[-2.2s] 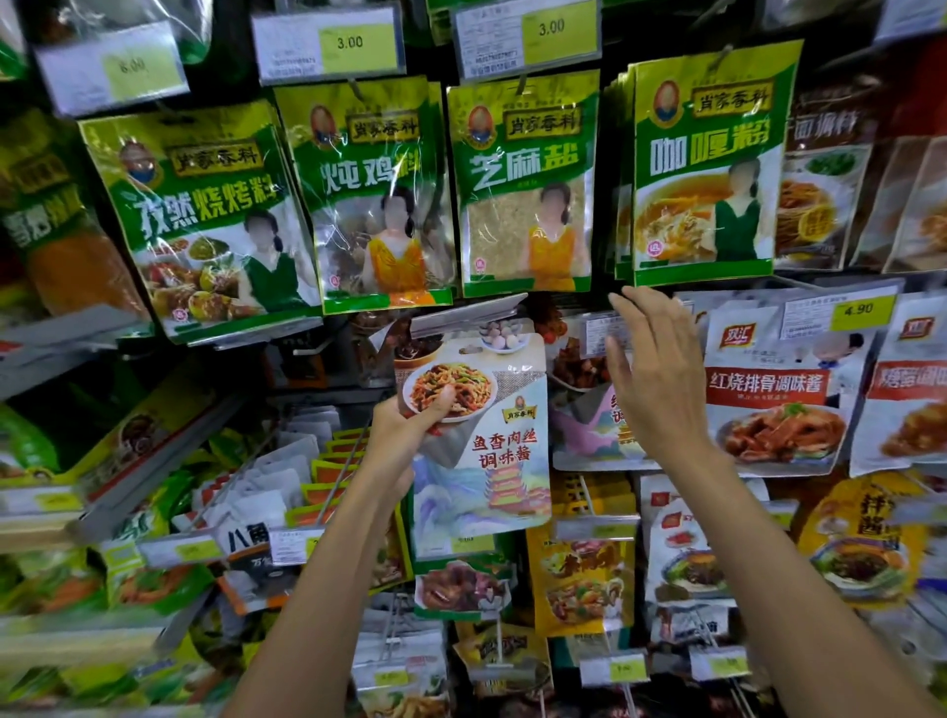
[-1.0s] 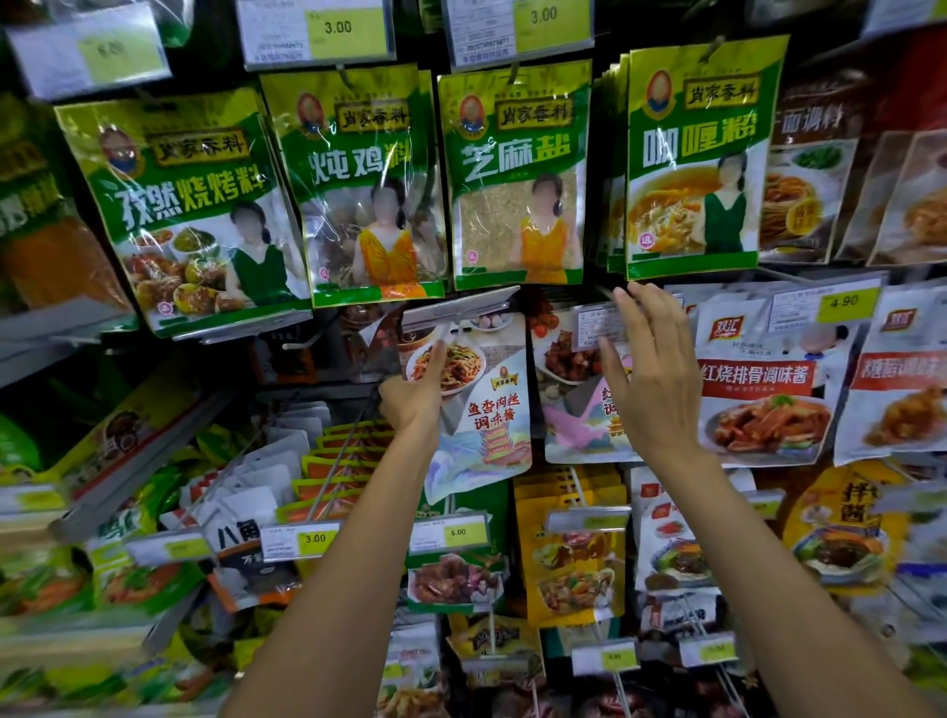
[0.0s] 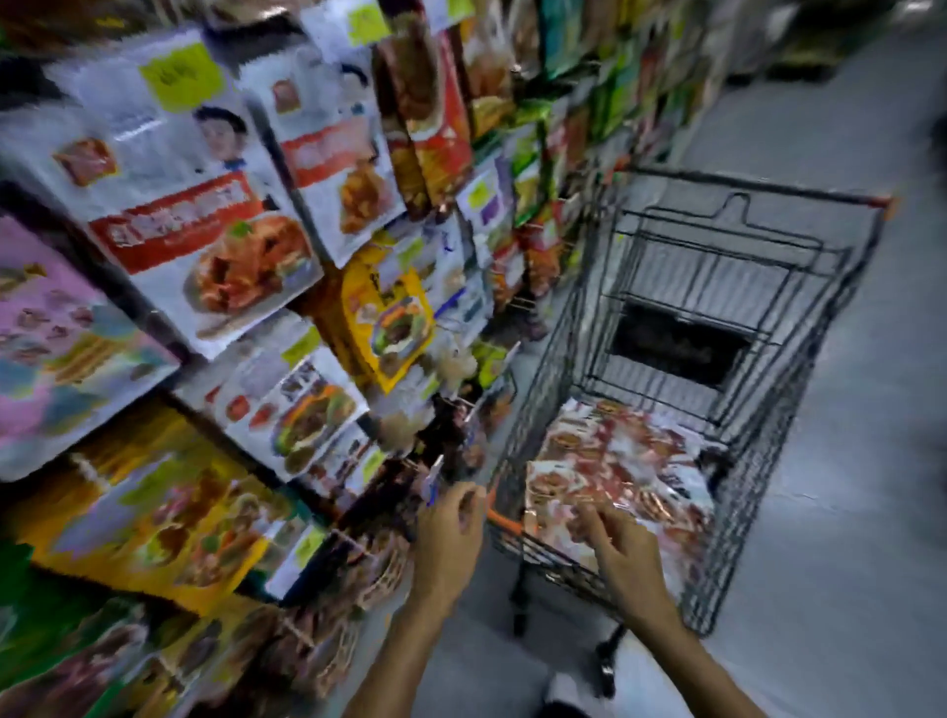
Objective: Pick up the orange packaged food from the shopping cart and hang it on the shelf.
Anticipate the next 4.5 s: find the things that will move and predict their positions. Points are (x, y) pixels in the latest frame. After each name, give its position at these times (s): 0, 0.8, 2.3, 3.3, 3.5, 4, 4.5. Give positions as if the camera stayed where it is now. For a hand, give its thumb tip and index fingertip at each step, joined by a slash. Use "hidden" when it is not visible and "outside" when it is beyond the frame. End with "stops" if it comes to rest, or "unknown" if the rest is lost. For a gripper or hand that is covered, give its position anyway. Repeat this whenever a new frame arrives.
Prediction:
orange mapo tofu sauce packet: (559, 500) (562, 506) (579, 440) (572, 437) (566, 431) (531, 379) (335, 400)
orange mapo tofu sauce packet: hidden (655, 518) (656, 515) (638, 514) (635, 514) (643, 405) (524, 331)
left hand: (479, 493)/(484, 498) (524, 435)/(509, 424) (581, 444)/(573, 449) (570, 444)/(566, 441) (568, 434)/(552, 434) (530, 388)/(524, 381) (332, 421)/(328, 423)
right hand: (585, 508)/(572, 531) (590, 514)/(602, 524) (653, 519)/(657, 526) (633, 531)/(643, 538) (626, 531)/(633, 535) (643, 421)/(650, 423) (534, 343)/(539, 343)

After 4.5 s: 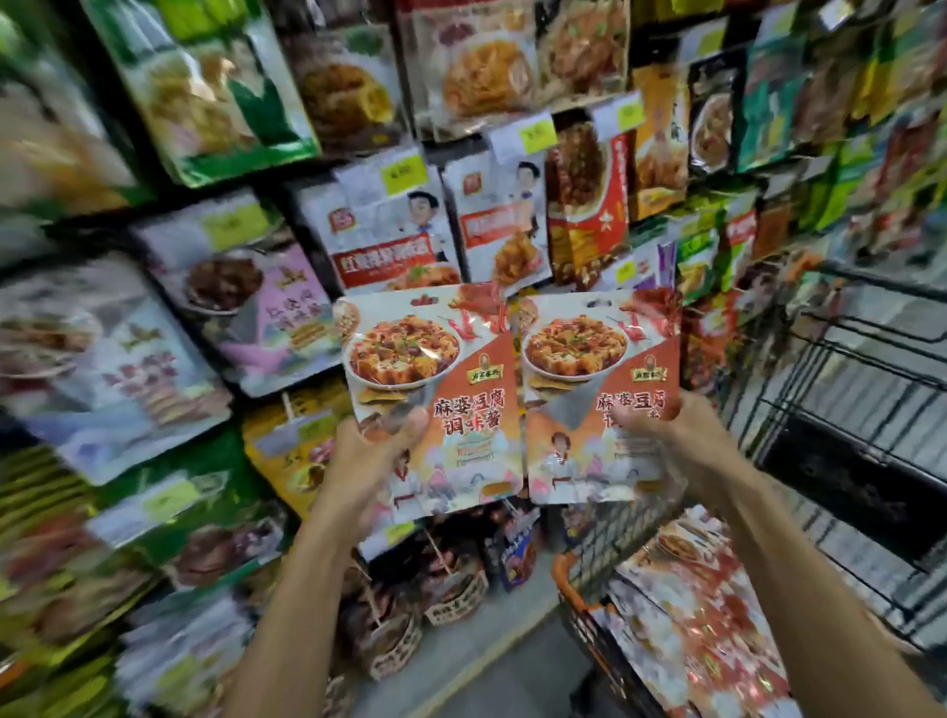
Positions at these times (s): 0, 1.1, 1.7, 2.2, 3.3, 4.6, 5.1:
orange mapo tofu sauce packet: (432, 403) outside outside outside outside hidden hidden
orange mapo tofu sauce packet: (599, 395) outside outside outside outside outside outside
left hand: (426, 418)/(422, 418) outside outside outside outside outside outside
right hand: (609, 410)/(618, 413) (30, 477)/(72, 444) outside/(67, 431) (13, 462)/(74, 433) outside outside outside/(14, 395)

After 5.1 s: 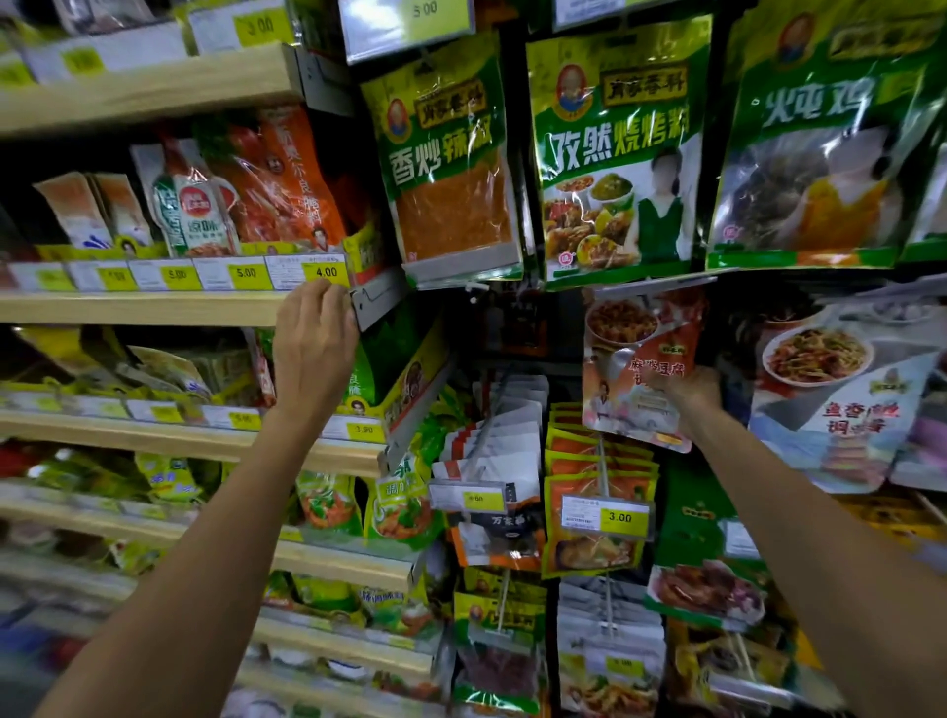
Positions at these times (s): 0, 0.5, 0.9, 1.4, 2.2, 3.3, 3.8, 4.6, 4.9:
orange mapo tofu sauce packet: (641, 367) (637, 366) (664, 352) stops
left hand: (343, 299)/(335, 290) (347, 309)/(342, 291) (619, 497)/(624, 501) outside outside outside outside outside outside
right hand: (639, 366)/(659, 371) (668, 388)/(667, 399) (858, 577)/(825, 576) outside outside outside outside outside outside

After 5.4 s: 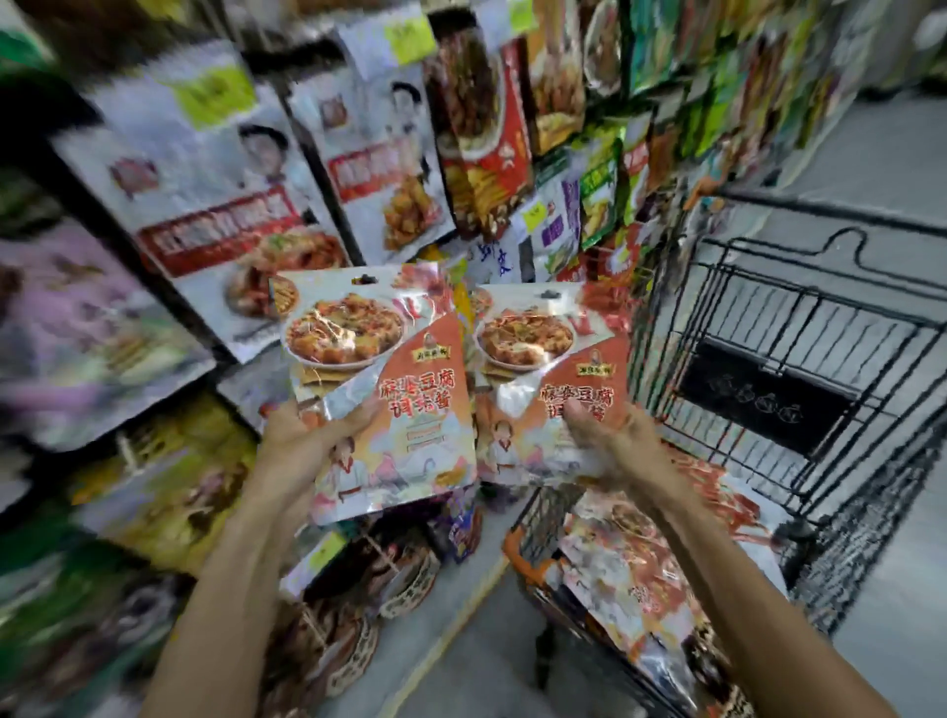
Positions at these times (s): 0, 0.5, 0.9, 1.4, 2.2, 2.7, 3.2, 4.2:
orange mapo tofu sauce packet: (379, 389) hidden hidden hidden outside outside outside hidden
orange mapo tofu sauce packet: (550, 385) outside outside outside outside outside outside outside
left hand: (378, 400)/(346, 418) outside unknown
right hand: (564, 404)/(568, 427) (31, 499)/(63, 496) outside outside outside outside outside unknown

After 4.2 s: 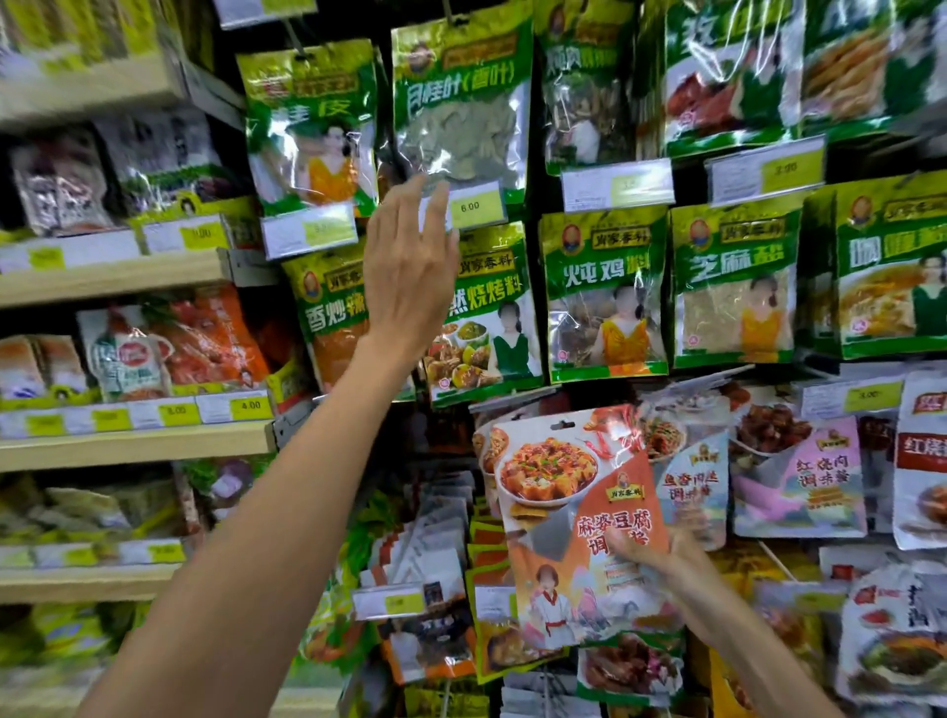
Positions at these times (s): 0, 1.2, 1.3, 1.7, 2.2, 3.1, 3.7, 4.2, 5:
orange mapo tofu sauce packet: (577, 526) (539, 507) (536, 513) (542, 550) (531, 490) (529, 462) (527, 462) (561, 475) hidden
left hand: (443, 223)/(432, 189) (467, 220)/(444, 177) (466, 220)/(445, 177) (467, 220)/(442, 177) (467, 220)/(442, 175) (465, 220)/(441, 175) (457, 283)/(448, 258) (732, 639)/(742, 633) outside
right hand: (606, 540)/(593, 531) (555, 519)/(552, 522) (552, 522)/(548, 525) (559, 556)/(555, 560) (549, 502)/(548, 507) (540, 465)/(543, 472) (563, 512)/(569, 495) outside outside

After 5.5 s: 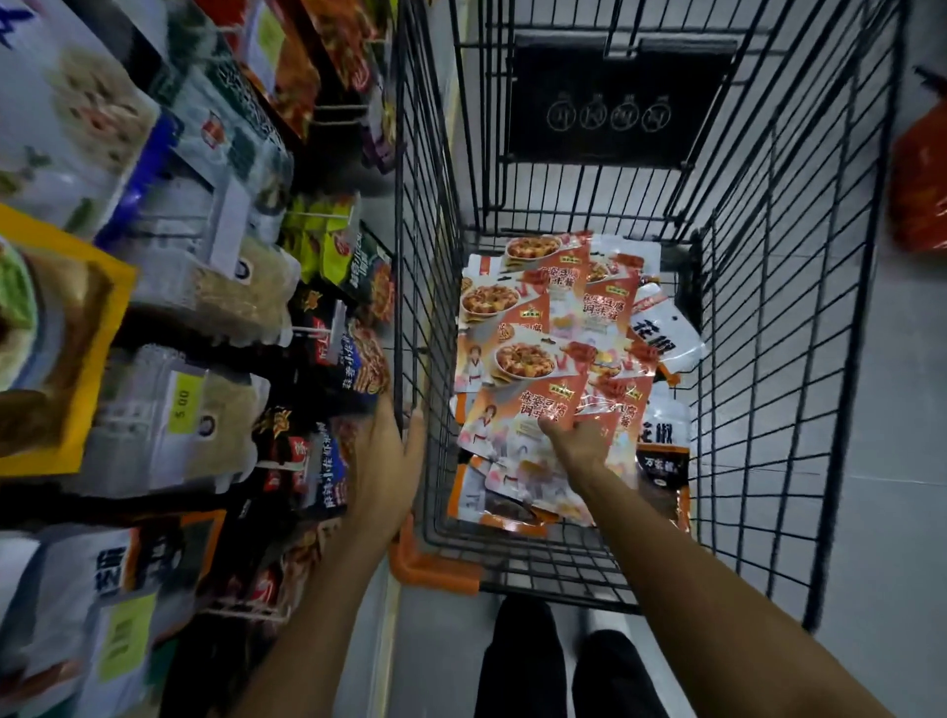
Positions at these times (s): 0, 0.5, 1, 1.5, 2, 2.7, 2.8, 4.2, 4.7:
orange mapo tofu sauce packet: (524, 397) (538, 395) (565, 369) (409, 359) (404, 352) (321, 401) (225, 462) hidden hidden
orange mapo tofu sauce packet: hidden hidden hidden (558, 442) (552, 434) (610, 371) (606, 359) hidden hidden
left hand: (415, 407)/(393, 388) (410, 406)/(409, 396) (543, 364)/(522, 357) (392, 382)/(381, 360) (387, 375)/(380, 361) (328, 440)/(306, 427) (222, 525)/(208, 488) unknown
right hand: (537, 417)/(556, 430) (556, 413)/(563, 409) (608, 413)/(594, 381) (603, 447)/(603, 450) (556, 448)/(578, 457) (622, 389)/(624, 381) (622, 384)/(620, 362) unknown

